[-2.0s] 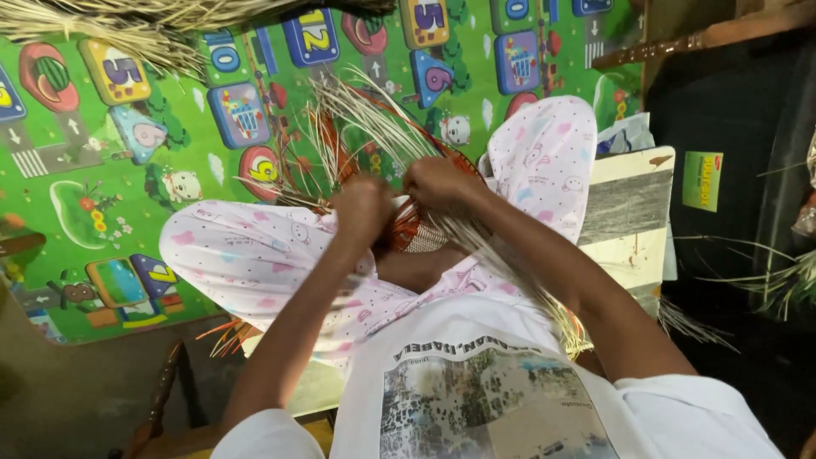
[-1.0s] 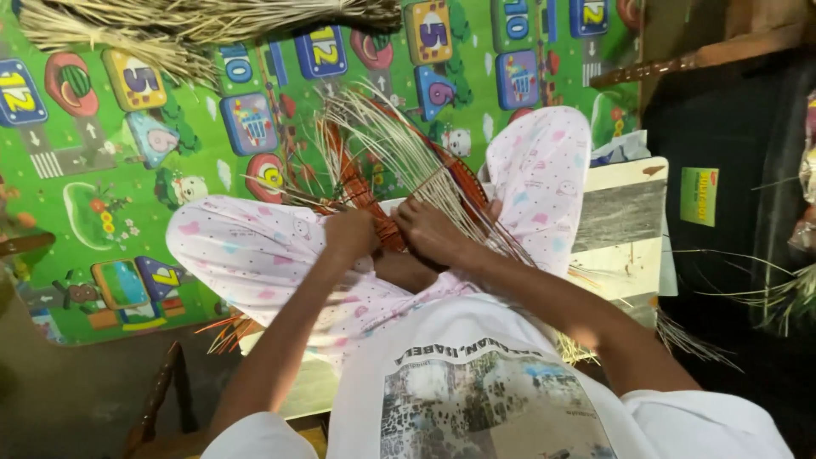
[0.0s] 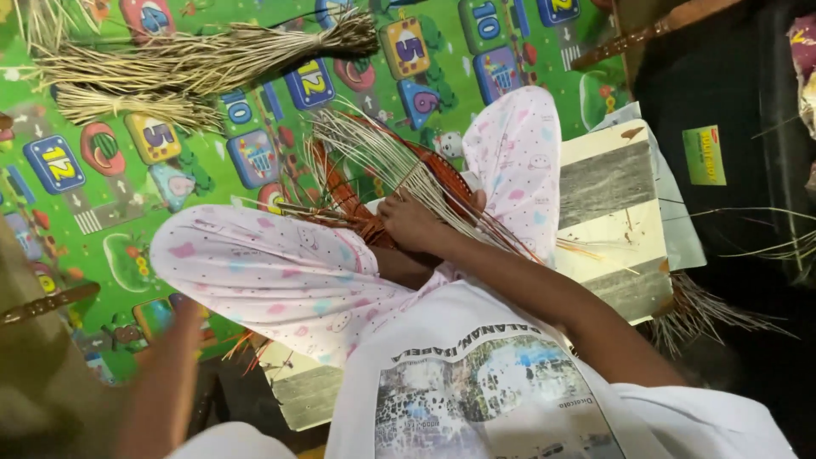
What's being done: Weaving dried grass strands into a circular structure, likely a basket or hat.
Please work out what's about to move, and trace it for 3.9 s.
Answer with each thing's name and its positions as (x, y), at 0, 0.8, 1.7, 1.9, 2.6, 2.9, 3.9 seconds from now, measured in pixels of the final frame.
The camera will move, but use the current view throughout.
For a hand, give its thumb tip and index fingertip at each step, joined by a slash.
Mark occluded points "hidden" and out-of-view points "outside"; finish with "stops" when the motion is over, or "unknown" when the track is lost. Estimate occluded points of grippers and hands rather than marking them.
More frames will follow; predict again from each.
left hand: (221, 249)/(226, 258) (326, 229)/(323, 235) (383, 197)/(382, 196) (382, 195)/(383, 193) (388, 197)/(386, 195) (400, 192)/(395, 187) (400, 186)/(394, 169)
right hand: (389, 227)/(389, 224) (420, 157)/(423, 155) (415, 167)/(409, 156) (391, 204)/(395, 196) (383, 191)/(399, 179) (399, 180)/(402, 173) (379, 169)/(392, 164)

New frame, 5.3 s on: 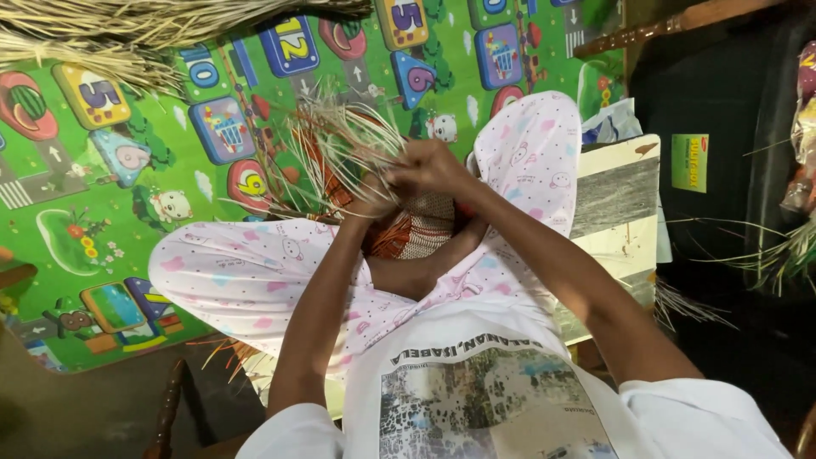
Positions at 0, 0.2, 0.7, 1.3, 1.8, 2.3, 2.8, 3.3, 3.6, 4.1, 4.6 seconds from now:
left hand: (403, 188)/(401, 181) (411, 187)/(406, 182) (411, 189)/(400, 189) (422, 192)/(418, 181) (420, 186)/(415, 173) (419, 186)/(414, 169) (434, 182)/(430, 168) (432, 181)/(429, 165) (437, 178)/(434, 162) stops
right hand: (393, 175)/(411, 170) (414, 188)/(416, 183) (417, 186)/(420, 183) (424, 188)/(428, 185) (432, 177)/(434, 177) (428, 187)/(434, 181) (429, 178)/(433, 177) (421, 176)/(424, 170) (429, 163)/(430, 155) (437, 163)/(438, 156) (439, 175)/(440, 172)

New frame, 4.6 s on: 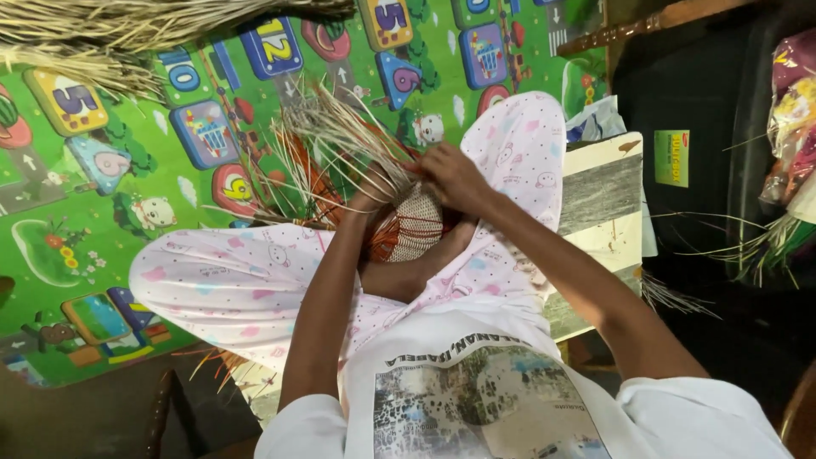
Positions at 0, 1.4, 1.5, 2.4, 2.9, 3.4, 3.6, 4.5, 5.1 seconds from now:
left hand: (419, 187)/(418, 163) (437, 171)/(420, 159) (438, 168)/(416, 157) (437, 168)/(420, 168) (435, 171)/(419, 167) (433, 173)/(420, 172) (435, 160)/(419, 164) (361, 104)/(364, 117) (287, 70)/(304, 51)
right hand: (424, 180)/(425, 177) (406, 159)/(411, 151) (411, 160)/(416, 152) (428, 170)/(427, 163) (429, 166)/(429, 159) (415, 155)/(412, 149) (421, 151)/(422, 139) (438, 188)/(449, 157) (528, 227)/(539, 213)

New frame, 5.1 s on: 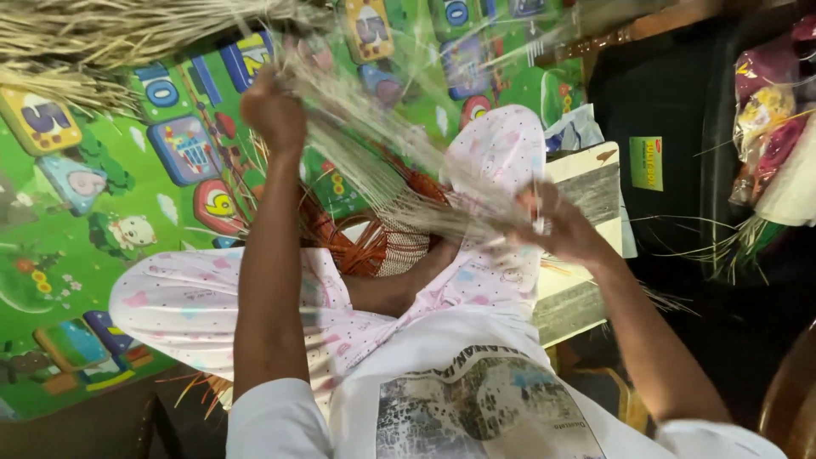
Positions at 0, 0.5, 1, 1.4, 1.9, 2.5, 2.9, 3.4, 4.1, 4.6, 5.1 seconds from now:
left hand: (264, 87)/(281, 68) (209, 56)/(154, 58) (424, 195)/(426, 172) (414, 185)/(416, 172) (417, 187)/(417, 175) (408, 169)/(399, 172) (413, 173)/(412, 177) (415, 164)/(413, 163) (418, 167)/(417, 161) (409, 181)/(402, 181) (410, 160)/(405, 158)
right hand: (509, 240)/(519, 225) (614, 401)/(564, 382) (452, 188)/(444, 173) (426, 174)/(414, 173) (425, 176)/(418, 174) (415, 170)/(416, 163) (498, 51)/(476, 62) (525, 58)/(482, 70) (521, 47)/(498, 49) (411, 197)/(410, 179) (420, 163)/(412, 160)

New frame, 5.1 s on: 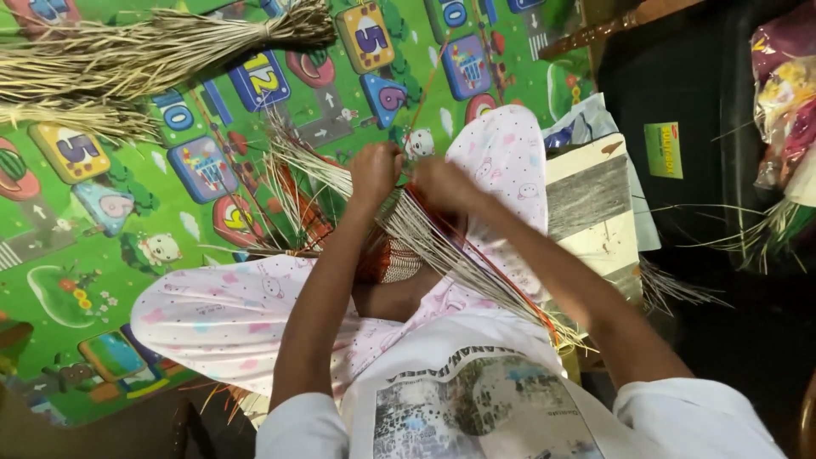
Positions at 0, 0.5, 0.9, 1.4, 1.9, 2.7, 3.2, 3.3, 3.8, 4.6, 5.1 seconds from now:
partly woven orange and cream grass basket: (398, 232) (396, 233) (392, 231) (384, 236) (386, 246) (374, 244) (370, 245) (368, 247) (374, 247) (374, 254) (371, 246)
left hand: (407, 163)/(402, 161) (413, 208)/(403, 206) (352, 256)/(351, 259) (352, 259)/(353, 260) (175, 299)/(180, 298) (347, 295)/(342, 288) (371, 237)/(371, 230) (371, 238)/(371, 228) (371, 230)/(369, 227) stops
right hand: (415, 165)/(407, 163) (414, 184)/(410, 179) (400, 192)/(395, 185) (378, 267)/(363, 256) (378, 267)/(367, 257) (388, 231)/(396, 227) (374, 232)/(374, 237) (348, 225)/(350, 233) (365, 238)/(374, 232) (334, 219)/(349, 225) (361, 226)/(375, 226)

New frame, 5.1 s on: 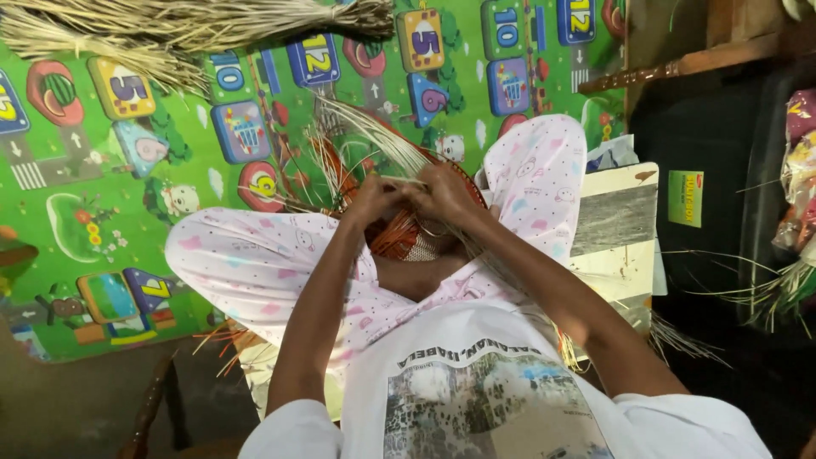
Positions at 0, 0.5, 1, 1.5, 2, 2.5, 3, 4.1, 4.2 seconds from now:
right hand: (407, 195)/(419, 197) (407, 200)/(420, 200) (416, 201)/(429, 202) (409, 196)/(411, 173) (407, 184)/(402, 149) (420, 209)/(433, 207) (414, 198)/(425, 190) (416, 166)/(424, 162) (416, 189)/(423, 180)

